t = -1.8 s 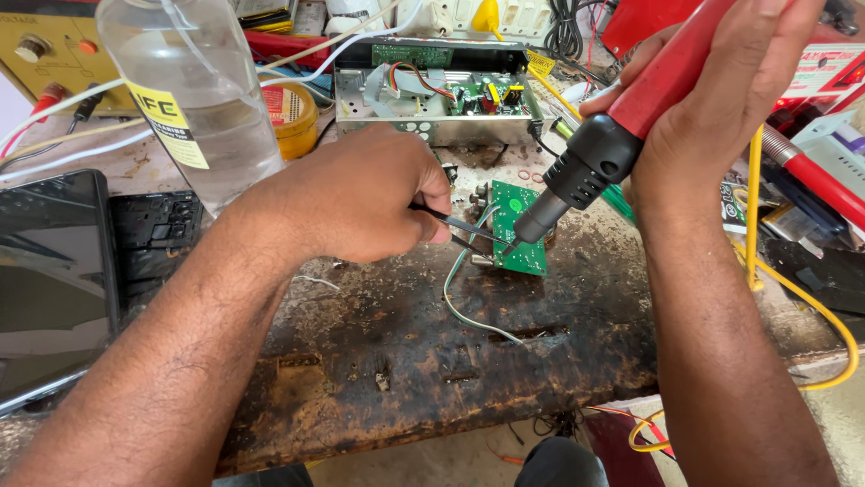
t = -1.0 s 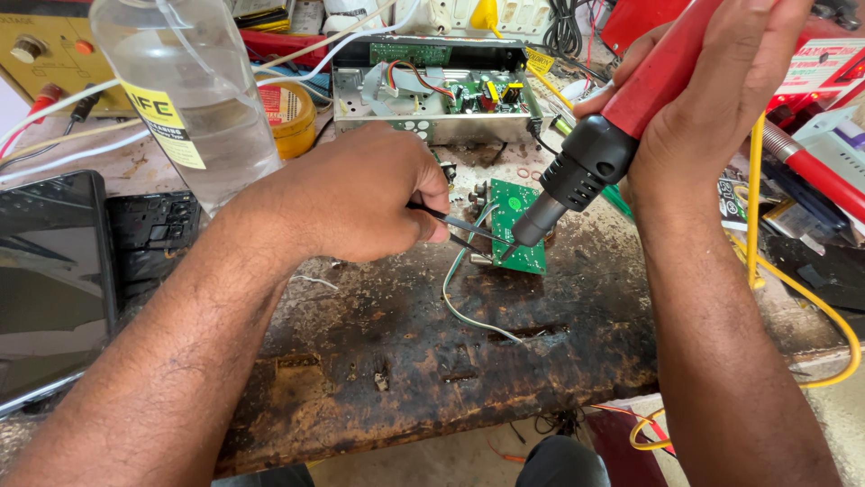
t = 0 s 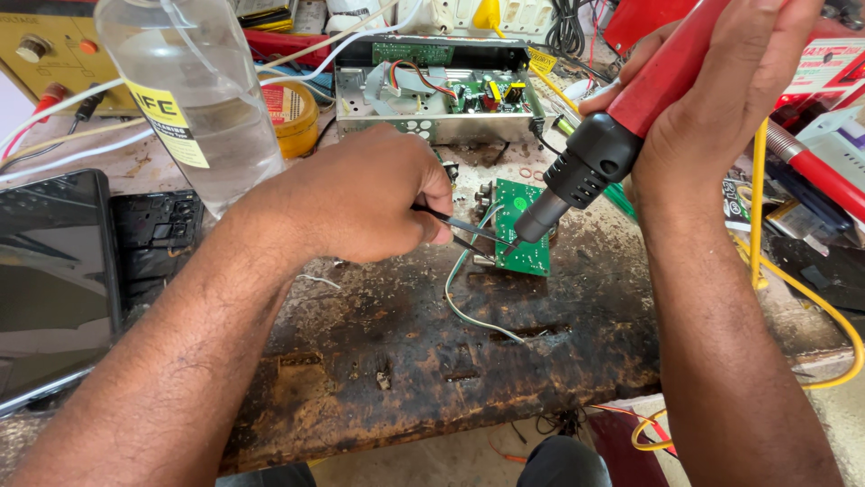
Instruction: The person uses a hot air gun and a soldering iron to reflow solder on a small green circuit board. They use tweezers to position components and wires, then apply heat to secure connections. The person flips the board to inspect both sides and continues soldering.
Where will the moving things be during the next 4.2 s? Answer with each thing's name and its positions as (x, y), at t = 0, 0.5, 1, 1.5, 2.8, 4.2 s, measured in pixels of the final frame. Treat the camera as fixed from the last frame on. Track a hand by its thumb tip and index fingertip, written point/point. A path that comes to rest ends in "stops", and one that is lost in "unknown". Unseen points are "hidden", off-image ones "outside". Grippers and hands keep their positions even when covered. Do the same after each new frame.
red and black hot air gun: (626, 118) (627, 121) (626, 122) (659, 108) (650, 129) (691, 117)
black metal tweezers: (459, 227) (461, 230) (461, 232) (479, 229) (473, 246) (511, 235)
left hand: (436, 235)/(429, 227) (436, 236)/(435, 227) (436, 239)/(435, 231) (454, 236)/(449, 230) (453, 252)/(440, 253) (495, 244)/(474, 240)
right hand: (756, 34)/outside (753, 39)/outside (757, 34)/outside (809, 10)/outside (799, 39)/outside (858, 17)/outside

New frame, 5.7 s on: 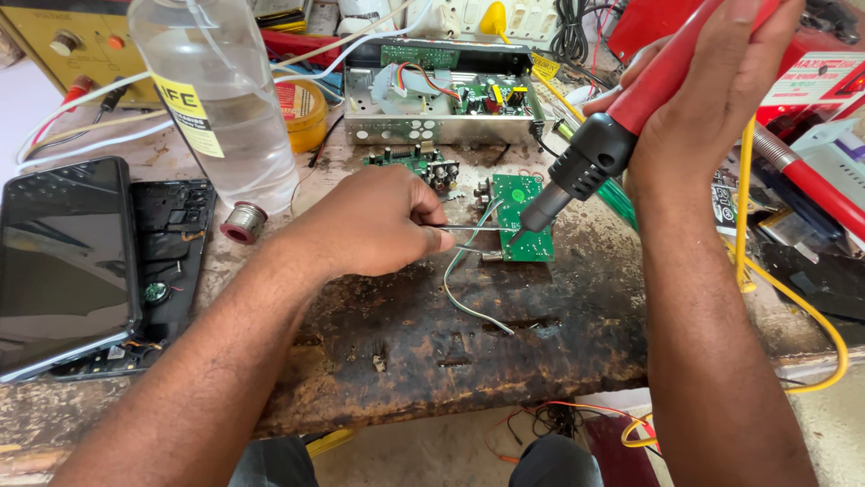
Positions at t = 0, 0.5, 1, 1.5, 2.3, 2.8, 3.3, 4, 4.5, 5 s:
red and black hot air gun: (624, 118) (640, 124) (730, 34) outside outside outside outside outside outside outside
black metal tweezers: (459, 234) (406, 281) (431, 245) (622, 228) (600, 192) (662, 135) (682, 145) (799, 6) (713, 21) (669, 50)
left hand: (447, 245)/(432, 238) (385, 299)/(369, 291) (402, 267)/(385, 262) (600, 255)/(549, 250) (581, 215)/(529, 217) (649, 154)/(588, 172) (674, 164)/(609, 184) (782, 25)/(769, 11) (699, 39)/(689, 32) (644, 64)/(648, 62)
right hand: (731, 33)/outside outside outside unknown

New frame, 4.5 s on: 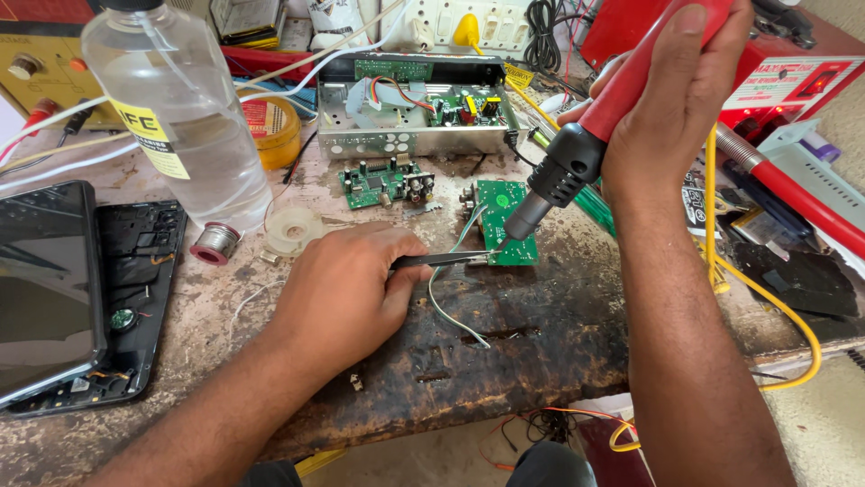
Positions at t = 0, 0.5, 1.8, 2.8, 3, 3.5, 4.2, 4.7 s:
red and black hot air gun: (596, 127) (576, 142) (591, 188) (602, 177) (604, 176) (620, 173) (640, 164) (663, 172)
black metal tweezers: (435, 258) (422, 261) (420, 307) (440, 291) (435, 292) (454, 301) (474, 297) (475, 306)
small green circuit board with wire: (507, 223) (507, 223) (507, 223) (507, 223) (507, 223) (507, 223) (535, 265) (532, 277)
left hand: (422, 274)/(417, 266) (400, 276)/(407, 271) (410, 321)/(402, 315) (423, 301)/(423, 292) (419, 306)/(420, 295) (433, 315)/(435, 307) (460, 312)/(453, 299) (458, 318)/(453, 311)
right hand: (692, 28)/(682, 3) (659, 56)/(650, 34) (685, 105)/(680, 75) (691, 102)/(687, 71) (697, 101)/(693, 70) (720, 91)/(716, 57) (749, 71)/(747, 38) (804, 69)/(797, 30)

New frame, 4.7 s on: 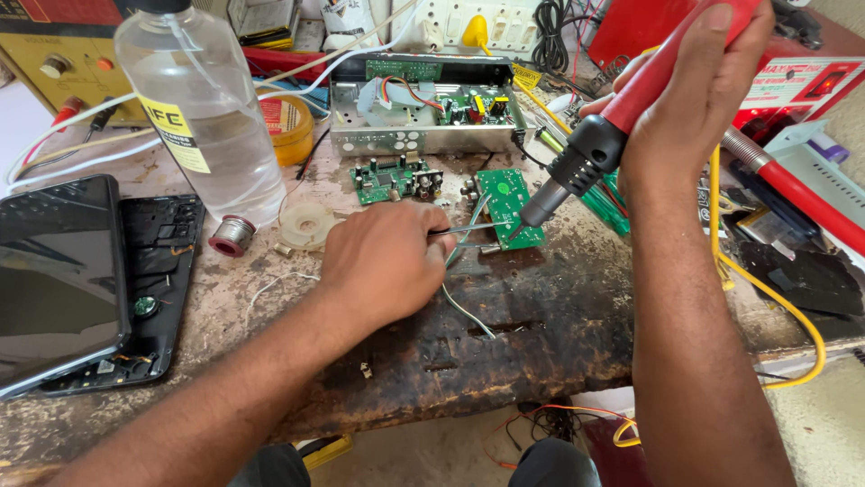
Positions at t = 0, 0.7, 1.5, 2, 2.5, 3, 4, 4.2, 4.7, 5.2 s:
red and black hot air gun: (619, 119) (630, 112) (654, 110) (654, 109) (652, 110) (646, 109) (645, 110) (640, 114) (611, 129) (606, 127)
black metal tweezers: (461, 234) (465, 237) (484, 241) (487, 242) (490, 241) (496, 238) (483, 243) (468, 252) stops
small green circuit board with wire: (508, 208) (514, 205) (530, 209) (533, 206) (535, 205) (531, 196) (518, 209) (506, 220) (517, 224) (508, 219)
left hand: (446, 241)/(443, 240) (448, 251)/(433, 234) (464, 255)/(437, 245) (466, 251)/(444, 248) (469, 245)/(453, 249) (475, 244)/(457, 242) (460, 242)/(449, 246) (438, 246)/(436, 246) (451, 252)/(448, 244) (441, 259)/(424, 255)
right hand: (717, 22)/outside (731, 25)/outside (765, 30)/outside (763, 27)/outside (757, 28)/outside (748, 22)/outside (759, 34)/outside (751, 29)/outside (711, 49)/outside (704, 46)/outside

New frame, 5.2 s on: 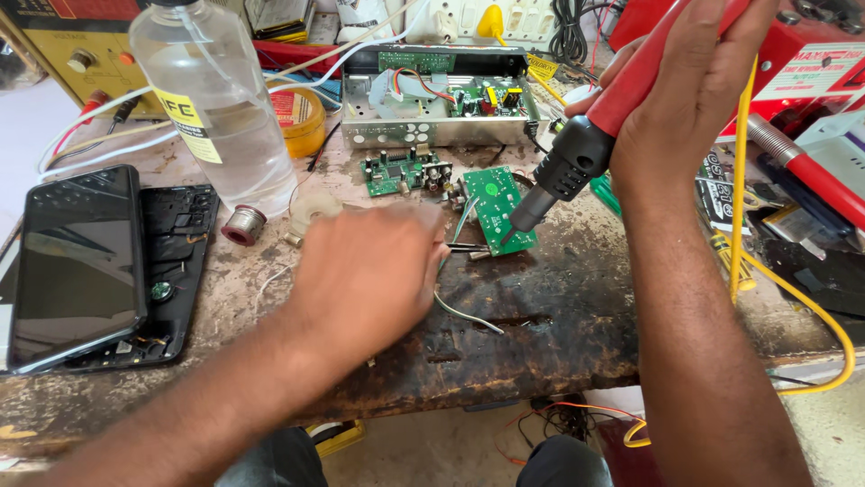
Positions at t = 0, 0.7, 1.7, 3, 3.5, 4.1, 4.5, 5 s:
red and black hot air gun: (604, 119) (633, 104) (643, 104) (610, 118) (610, 117) (624, 110) (617, 117) (626, 111)
black metal tweezers: (462, 248) (476, 253) (431, 251) (407, 262) (412, 269) (410, 271) (411, 279) (413, 278)
small green circuit board with wire: (499, 211) (509, 202) (501, 215) (485, 227) (482, 227) (480, 227) stops
left hand: (436, 250)/(419, 245) (461, 270)/(440, 265) (416, 263)/(393, 251) (407, 289)/(390, 256) (401, 292)/(388, 263) (401, 294)/(387, 268) (405, 300)/(391, 273) (406, 300)/(398, 277)
right hand: (701, 35)/outside (741, 9)/outside (766, 13)/outside (729, 45)/outside (731, 50)/outside (742, 34)/outside (738, 42)/outside (775, 33)/outside

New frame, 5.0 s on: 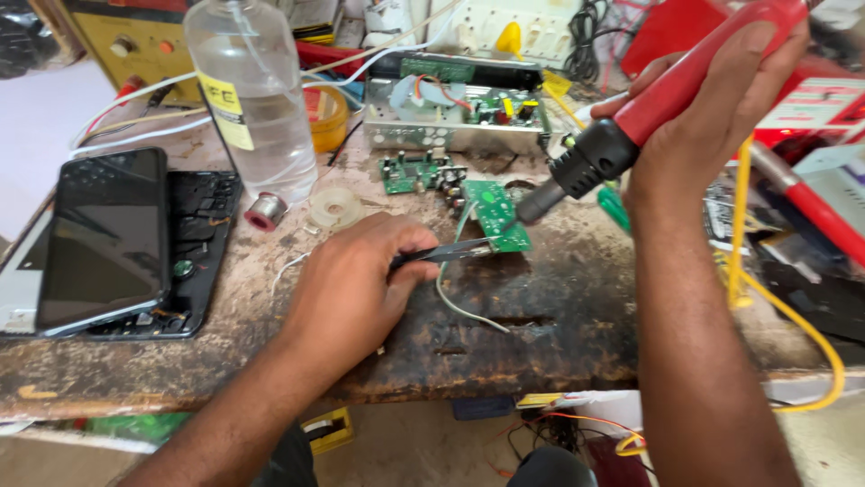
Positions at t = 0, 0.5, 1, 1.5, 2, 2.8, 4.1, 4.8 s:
red and black hot air gun: (630, 124) outside (726, 50) (699, 3) stops
black metal tweezers: (439, 253) (423, 206) (422, 194) (425, 165) (415, 157) (412, 151) (432, 151) (414, 147)
small green circuit board with wire: (496, 216) (481, 164) (475, 154) (473, 126) (474, 134) (480, 140) (475, 144) (473, 144)
left hand: (432, 272)/(426, 251) (416, 221)/(407, 195) (412, 212)/(403, 186) (417, 182)/(406, 163) (410, 171)/(404, 156) (407, 166)/(398, 146) (415, 162)/(407, 157) (401, 158)/(401, 146)
right hand: (754, 66)/(793, 16) outside (796, 79)/(733, 95) (479, 206)/(527, 126) (484, 196)/(498, 129) (498, 199)/(468, 108) (487, 198)/(466, 116) (490, 207)/(462, 112)

